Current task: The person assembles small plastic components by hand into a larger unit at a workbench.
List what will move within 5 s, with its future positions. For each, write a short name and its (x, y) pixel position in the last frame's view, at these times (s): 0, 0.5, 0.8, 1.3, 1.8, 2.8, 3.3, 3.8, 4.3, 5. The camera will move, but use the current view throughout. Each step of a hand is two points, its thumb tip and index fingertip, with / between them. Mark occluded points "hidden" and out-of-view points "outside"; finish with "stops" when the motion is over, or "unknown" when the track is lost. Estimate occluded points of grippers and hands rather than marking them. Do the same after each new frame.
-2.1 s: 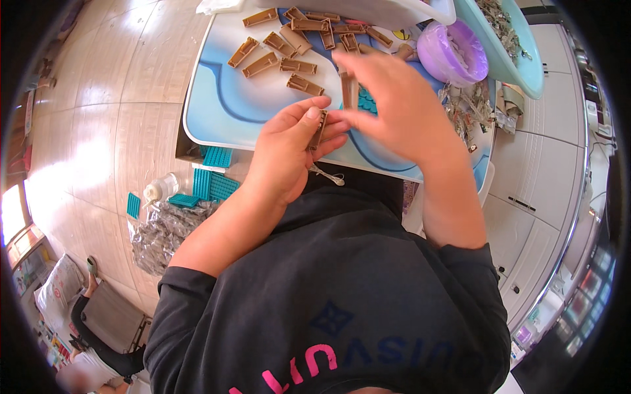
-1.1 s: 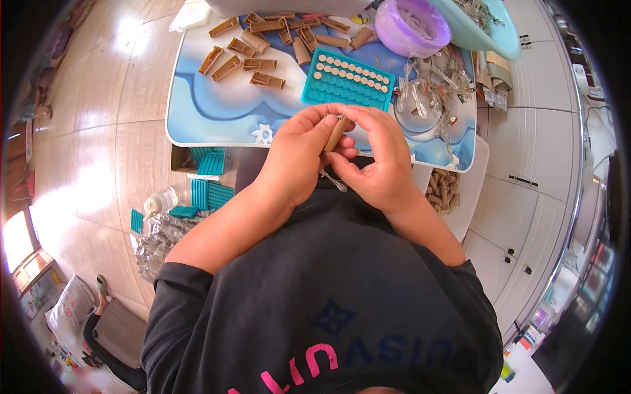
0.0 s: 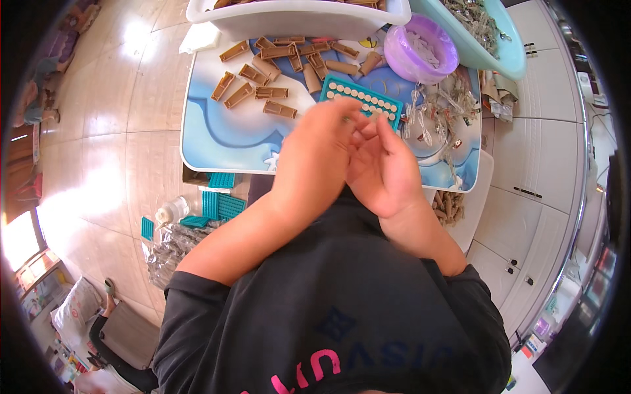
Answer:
brown plastic half shell: (323, 146) (311, 127) (304, 117) (317, 121) (330, 123) hidden (260, 73) stops
brown plastic half shell: (271, 93) (271, 93) (271, 93) (271, 93) (271, 93) (271, 93) (272, 93) (310, 141) (319, 145) (327, 158)
small circuit board with bundled wire: (331, 129) (321, 98) (306, 104) (320, 106) (331, 118) (335, 133) (325, 150) (332, 151) stops
left hand: (348, 128)/(357, 111) (322, 104)/(329, 87) (295, 97)/(311, 88) (313, 106)/(326, 93) (328, 122)/(334, 102) (265, 70)/(265, 56) (256, 100)/(263, 90) (312, 149)/(316, 134) (312, 135)/(317, 121) (324, 150)/(332, 133)
right hand: (385, 114)/(348, 108) (357, 104)/(335, 98) (346, 122)/(340, 113) (328, 125)/(332, 115) (335, 131)/(341, 129) (341, 137)/(342, 141) (332, 158)/(333, 157) (335, 163)/(337, 157) (339, 160)/(343, 157) (332, 159)/(336, 157)

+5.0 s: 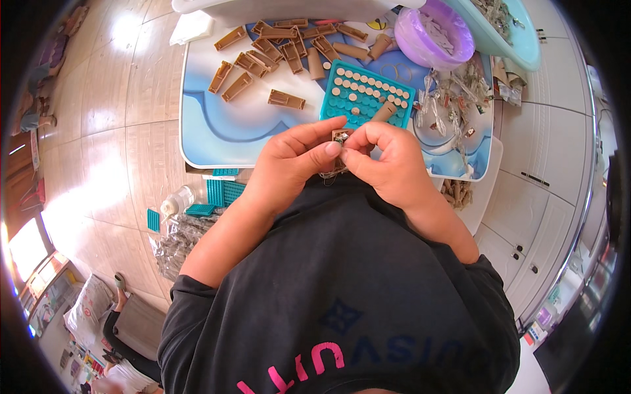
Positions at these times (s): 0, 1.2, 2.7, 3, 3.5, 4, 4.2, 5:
brown plastic half shell: (337, 151) (332, 158) (326, 135) (324, 129) (328, 127) stops
small circuit board with bundled wire: (341, 140) (337, 148) (327, 125) (326, 119) (330, 117) stops
silver button battery: hidden hidden (355, 111) (353, 114) (332, 119) hidden hidden hidden
silver button battery: hidden hidden hidden hidden hidden (351, 103) (336, 113) (343, 108)
left hand: (335, 143)/(342, 123) (330, 135)/(344, 128) (320, 121)/(326, 112) (317, 116)/(324, 106) (321, 116)/(330, 105) stops
right hand: (343, 152)/(347, 149) (346, 143)/(355, 141) (361, 122)/(366, 114) (356, 118)/(364, 114) (343, 127)/(345, 117) (358, 109)/(361, 101) (346, 116)/(351, 109) (350, 110)/(356, 103)

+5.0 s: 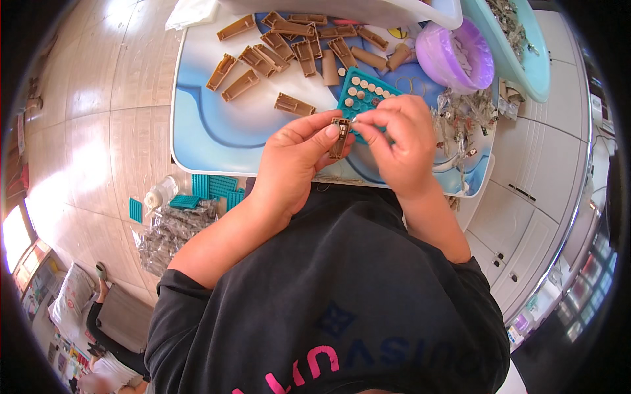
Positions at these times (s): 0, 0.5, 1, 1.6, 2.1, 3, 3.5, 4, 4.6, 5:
brown rounded plastic cover: hidden hidden (393, 129) (391, 137) (386, 135) (390, 137) (384, 182) (386, 199) (386, 188) (399, 197)
brown plastic half shell: (339, 138) (336, 141) (330, 146) (344, 157) (359, 155) (354, 161) (365, 169) (372, 181) (376, 184) (396, 198)
small circuit board with bundled wire: (342, 127) (336, 127) (334, 135) (347, 145) (364, 144) (359, 150) (369, 159) (375, 171) hidden hidden
silver button battery: (355, 120) (340, 126) hidden hidden hidden hidden hidden hidden hidden hidden
left hand: (330, 124)/(340, 116) (330, 125)/(340, 117) (328, 127)/(337, 124) (346, 136)/(352, 134) (361, 135)/(367, 133) (356, 141)/(364, 139) (363, 150)/(373, 146) (367, 157)/(389, 160) (390, 191)/(387, 149) (387, 209)/(385, 182)
right hand: (362, 123)/(370, 118) (346, 136)/(351, 127) (387, 144)/(411, 119) (398, 142)/(399, 134) (390, 142)/(394, 133) (389, 141)/(399, 136) (376, 199)/(396, 160) (371, 216)/(417, 163) (382, 208)/(406, 168) (414, 206)/(414, 176)

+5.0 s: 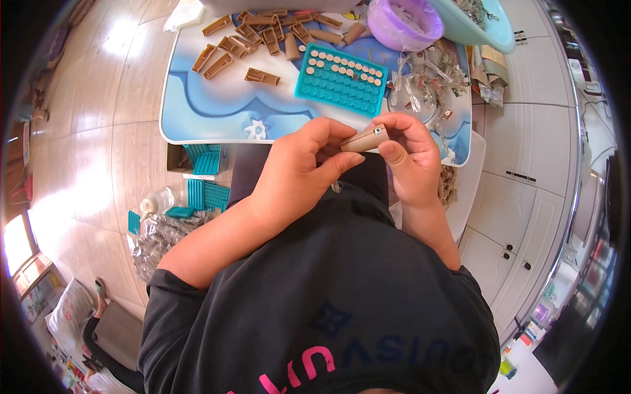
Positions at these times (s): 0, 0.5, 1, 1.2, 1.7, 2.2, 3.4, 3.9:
brown rounded plastic cover: (365, 141) (358, 131) (344, 125) (341, 124) (344, 131) (344, 132) (349, 106) (346, 112)
brown plastic half shell: (363, 145) (358, 135) (346, 129) (343, 128) (345, 134) (346, 135) (349, 108) (346, 114)
small clear plastic tab: hidden hidden hidden hidden (412, 10) (409, 11) (371, 95) (375, 103)
left hand: (355, 158)/(350, 133) (349, 135)/(351, 130) (341, 112)/(356, 108) (340, 113)/(354, 108) (341, 112)/(356, 112) (341, 113)/(356, 114) (339, 85)/(357, 80) (335, 90)/(357, 88)
right hand: (381, 145)/(377, 121) (365, 131)/(362, 120) (402, 15)/(399, 6) (398, 19)/(388, 8) (414, 14)/(413, 13) (414, 11)/(414, 8) (380, 105)/(379, 97) (380, 103)/(385, 96)

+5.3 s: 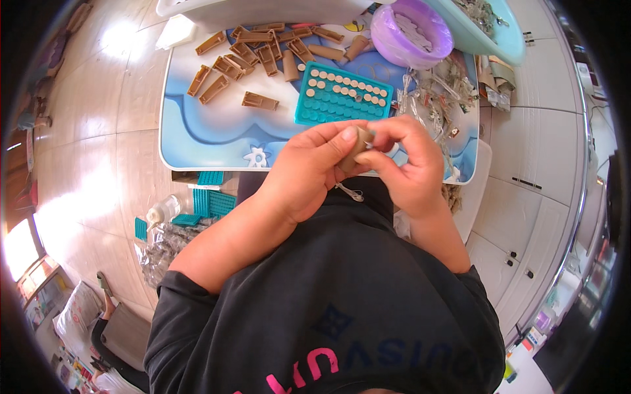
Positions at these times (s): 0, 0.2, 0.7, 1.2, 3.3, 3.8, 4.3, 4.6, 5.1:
brown rounded plastic cover: (355, 149) (366, 167) (470, 210) hidden hidden hidden hidden hidden hidden
brown plastic half shell: (355, 151) (366, 169) (469, 211) hidden hidden hidden hidden hidden hidden
brown plastic half shell: (260, 101) (260, 101) (258, 103) (311, 231) hidden hidden (355, 155) (340, 158) (343, 167)
small circuit board with bundled wire: hidden hidden hidden hidden (444, 107) (435, 81) (366, 150) (342, 155) (339, 165)
small clear plastic tab: (369, 144) (376, 165) hidden hidden hidden hidden hidden hidden hidden
left hand: (350, 123)/(367, 125) (359, 137)/(371, 134) (242, 115)/(254, 98) (314, 223)/(327, 220) (453, 118)/(444, 112) (452, 95)/(446, 88) (374, 158)/(366, 136) (349, 165)/(355, 149) (341, 171)/(346, 154)
right hand: (366, 152)/(374, 133) (378, 177)/(380, 142) (478, 205)/(477, 202) (444, 158)/(453, 149) (502, 117)/(503, 111) (461, 148)/(464, 145) (393, 162)/(397, 153) (366, 158)/(366, 148) (359, 171)/(356, 161)

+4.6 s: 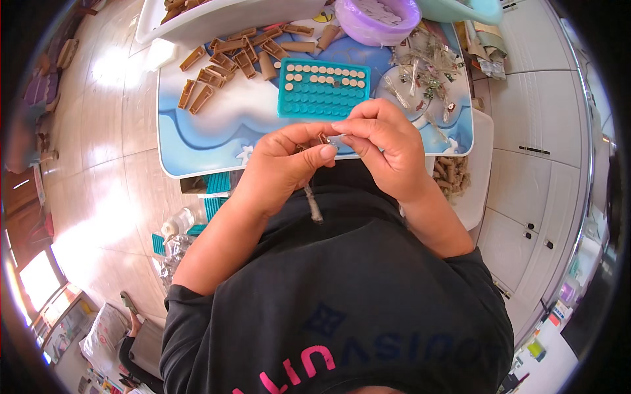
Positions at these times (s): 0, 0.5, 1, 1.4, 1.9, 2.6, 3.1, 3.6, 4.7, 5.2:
brown plastic half shell: (321, 143) (325, 150) (328, 153) (332, 146) (314, 145) (314, 148) (303, 137) (301, 132) (309, 138) (310, 142)
small circuit board with bundled wire: (323, 140) (321, 149) (321, 154) (319, 148) (316, 140) (313, 136) (304, 125) (300, 122) (311, 128) (313, 129)
left hand: (330, 147)/(336, 133) (324, 155)/(328, 138) (326, 163)/(332, 146) (317, 146)/(321, 129) (298, 121)/(314, 101) (298, 127)/(322, 104) (297, 117)/(310, 102) (293, 115)/(296, 103) (297, 119)/(299, 105) (301, 125)/(309, 117)
right hand: (346, 138)/(343, 129) (344, 153)/(335, 142) (341, 152)/(343, 143) (347, 142)/(350, 137) (327, 137)/(332, 132) (324, 132)/(331, 130) (316, 153)/(331, 144) (304, 168)/(316, 154) (321, 143)/(322, 129) (317, 140)/(321, 135)

